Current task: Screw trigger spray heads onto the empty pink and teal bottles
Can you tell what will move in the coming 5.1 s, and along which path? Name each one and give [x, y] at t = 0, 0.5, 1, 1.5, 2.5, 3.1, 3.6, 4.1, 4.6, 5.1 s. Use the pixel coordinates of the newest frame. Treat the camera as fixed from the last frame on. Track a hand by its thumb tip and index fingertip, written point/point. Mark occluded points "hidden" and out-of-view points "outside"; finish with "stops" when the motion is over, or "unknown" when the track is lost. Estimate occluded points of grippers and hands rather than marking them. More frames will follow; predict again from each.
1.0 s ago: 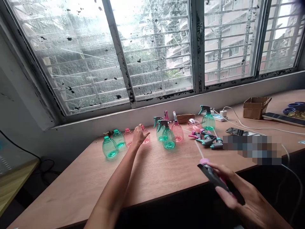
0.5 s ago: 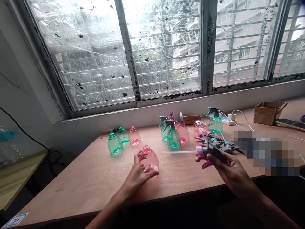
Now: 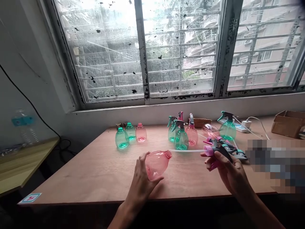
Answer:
translucent pink bottle: [157, 164] [160, 166] [164, 168] [163, 167] [164, 169] [163, 169] [163, 170] [164, 170] [165, 173] [166, 168]
pink and grey trigger spray head: [218, 153] [217, 155] [194, 168] [191, 168] [192, 172] [192, 171] [193, 171] [193, 170] stops
left hand: [160, 176]/[150, 151] [161, 179]/[155, 155] [165, 182]/[154, 158] [164, 180]/[151, 153] [161, 184]/[150, 152] [159, 179]/[153, 154] [155, 176]/[153, 155] [155, 177]/[154, 155] [156, 177]/[155, 159] [165, 185]/[153, 151]
right hand: [215, 153]/[209, 157] [212, 156]/[208, 160] [189, 169]/[183, 162] [183, 169]/[180, 164] [181, 174]/[182, 171] [181, 174]/[181, 170] [181, 175]/[181, 170] [181, 173]/[181, 169] [182, 172]/[182, 170] [184, 172]/[184, 170]

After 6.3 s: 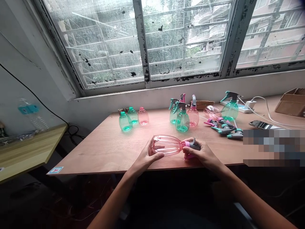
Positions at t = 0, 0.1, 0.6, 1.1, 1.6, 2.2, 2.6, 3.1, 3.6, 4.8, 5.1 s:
translucent pink bottle: [168, 146] [167, 145] [168, 145] [168, 145] [168, 146] [168, 144] [169, 145] [169, 145] [170, 144] [163, 157] [166, 157]
pink and grey trigger spray head: [192, 146] [192, 146] [193, 146] [193, 146] [193, 146] [193, 145] [194, 146] [194, 146] [195, 143] [193, 158] [192, 157]
left hand: [165, 153]/[161, 135] [164, 152]/[162, 137] [165, 154]/[160, 135] [165, 154]/[159, 134] [166, 158]/[159, 135] [162, 149]/[160, 137] [165, 159]/[157, 133] [165, 159]/[156, 132] [166, 157]/[156, 132] [151, 148]/[155, 141] [164, 162]/[159, 140]
right hand: [183, 148]/[183, 145] [184, 149]/[183, 145] [184, 147]/[184, 145] [184, 148]/[184, 145] [184, 148]/[184, 145] [184, 149]/[183, 143] [185, 146]/[185, 145] [186, 147]/[185, 145] [187, 146]/[186, 146] [189, 152]/[187, 161] [188, 145]/[190, 157]

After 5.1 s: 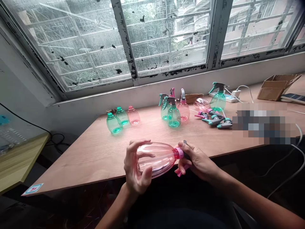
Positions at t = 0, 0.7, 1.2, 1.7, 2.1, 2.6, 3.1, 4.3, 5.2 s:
translucent pink bottle: [155, 159] [151, 130] [155, 123] [162, 120] stops
pink and grey trigger spray head: [183, 155] [156, 114] [155, 107] [163, 106] [162, 103] stops
translucent teal bottle: [114, 124] [114, 124] [114, 124] [114, 124] [114, 124] [114, 124] [114, 124] [135, 163] [156, 197]
teal and grey trigger spray head: [213, 122] [213, 122] [213, 122] [213, 122] [213, 122] [203, 132] [201, 138] [227, 153] [190, 178]
left hand: [152, 166]/[146, 142] [155, 133]/[151, 119] [157, 125]/[153, 115] [162, 123]/[155, 114] [155, 119]/[144, 110] [140, 113]/[127, 107] [137, 113]/[124, 108] [131, 174]/[125, 153] [156, 223]/[149, 193]
right hand: [178, 142]/[182, 155] [176, 130]/[177, 113] [203, 124]/[209, 118] [200, 124]/[201, 115] [198, 125]/[199, 118] [193, 130]/[196, 122] [193, 137]/[195, 131] [213, 153]/[205, 148] [187, 213]/[174, 188]

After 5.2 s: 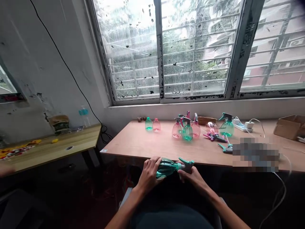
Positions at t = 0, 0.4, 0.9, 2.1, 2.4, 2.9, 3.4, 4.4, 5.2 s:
translucent teal bottle: [166, 167] [167, 172] [167, 171] [168, 144] [168, 143] [172, 142] stops
teal and grey trigger spray head: [186, 166] [187, 170] [189, 169] [185, 139] [184, 140] [189, 139] stops
left hand: [164, 175]/[164, 159] [166, 182]/[165, 164] [163, 178]/[152, 156] [166, 144]/[161, 136] [164, 139]/[163, 136] [170, 144]/[165, 135] [171, 146]/[163, 136] [170, 145]/[163, 136] [169, 143]/[163, 136]
right hand: [179, 170]/[176, 165] [178, 175]/[179, 172] [180, 173]/[180, 172] [178, 140]/[180, 144] [177, 143]/[179, 145] [182, 141]/[183, 143] stops

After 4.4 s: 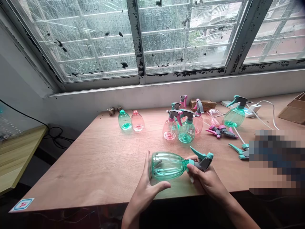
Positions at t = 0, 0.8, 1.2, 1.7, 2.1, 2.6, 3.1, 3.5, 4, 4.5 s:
teal and grey trigger spray head: [202, 161] [202, 163] [200, 170] [202, 163] [201, 163] [202, 162] [202, 163] stops
left hand: [168, 180]/[149, 151] [165, 176]/[149, 150] [158, 164]/[155, 153] [166, 178]/[150, 152] [167, 178]/[152, 151] [167, 178]/[151, 150] [167, 177]/[150, 150] [167, 178]/[151, 150] [167, 176]/[151, 150] [168, 181]/[151, 151]
right hand: [187, 164]/[186, 163] [187, 166]/[185, 164] [184, 172]/[182, 164] [187, 166]/[186, 165] [186, 167]/[185, 165] stops

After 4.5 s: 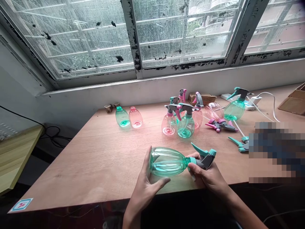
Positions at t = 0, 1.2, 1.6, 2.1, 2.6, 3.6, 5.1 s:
left hand: [167, 177]/[150, 147] [162, 174]/[151, 148] [161, 170]/[151, 147] [163, 164]/[156, 149] [164, 164]/[151, 147] [166, 173]/[151, 149] [164, 171]/[151, 148]

